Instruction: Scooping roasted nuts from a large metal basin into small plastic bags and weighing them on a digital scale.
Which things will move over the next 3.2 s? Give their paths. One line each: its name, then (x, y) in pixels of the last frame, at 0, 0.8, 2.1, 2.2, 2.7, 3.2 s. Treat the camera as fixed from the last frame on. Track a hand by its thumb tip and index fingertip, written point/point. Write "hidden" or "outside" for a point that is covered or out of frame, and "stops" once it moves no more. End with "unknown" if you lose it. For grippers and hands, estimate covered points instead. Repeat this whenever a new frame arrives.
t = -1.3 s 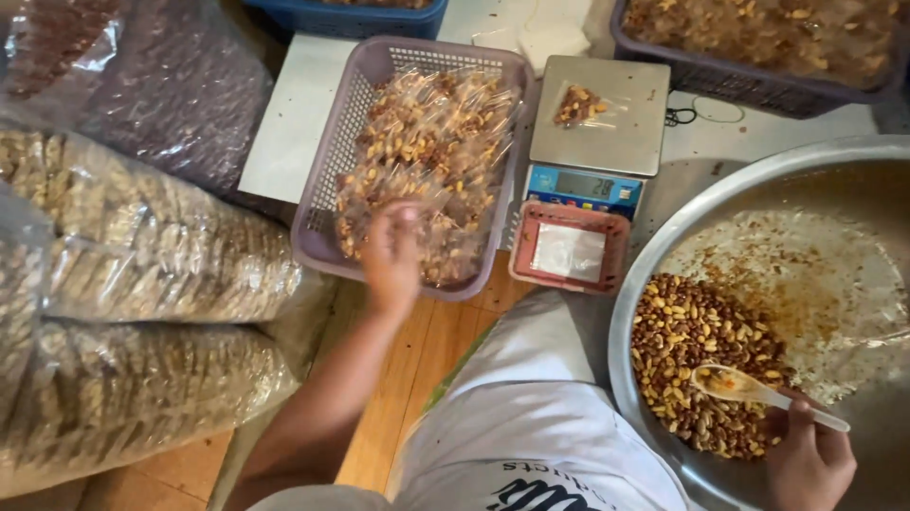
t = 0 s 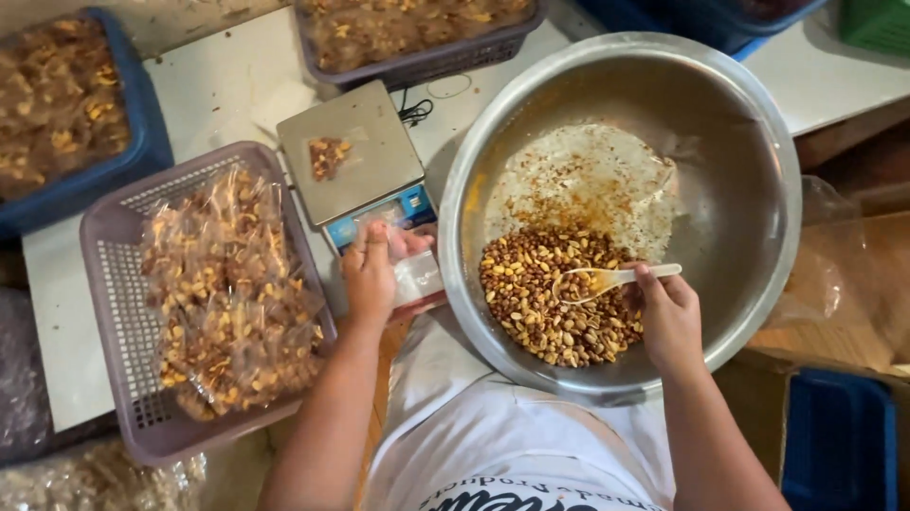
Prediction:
white plastic spoon: (614, 278) (634, 262) (619, 285) (617, 282) (652, 273) (685, 274)
small clear bag of nuts: (331, 156) (331, 156) hidden hidden (559, 313) (484, 242)
small clear bag of nuts: hidden (554, 299) (351, 133) (377, 146) (337, 181) (337, 181)
left hand: (384, 220)/(414, 249) (564, 317)/(563, 307) (377, 160)/(349, 135) (371, 144)/(346, 117) (561, 339)/(574, 281) (473, 234)/(487, 241)
right hand: (645, 269)/(632, 271) (671, 258)/(654, 257) (653, 278)/(642, 274) (652, 279)/(641, 274) (690, 271)/(675, 266) (732, 268)/(717, 266)

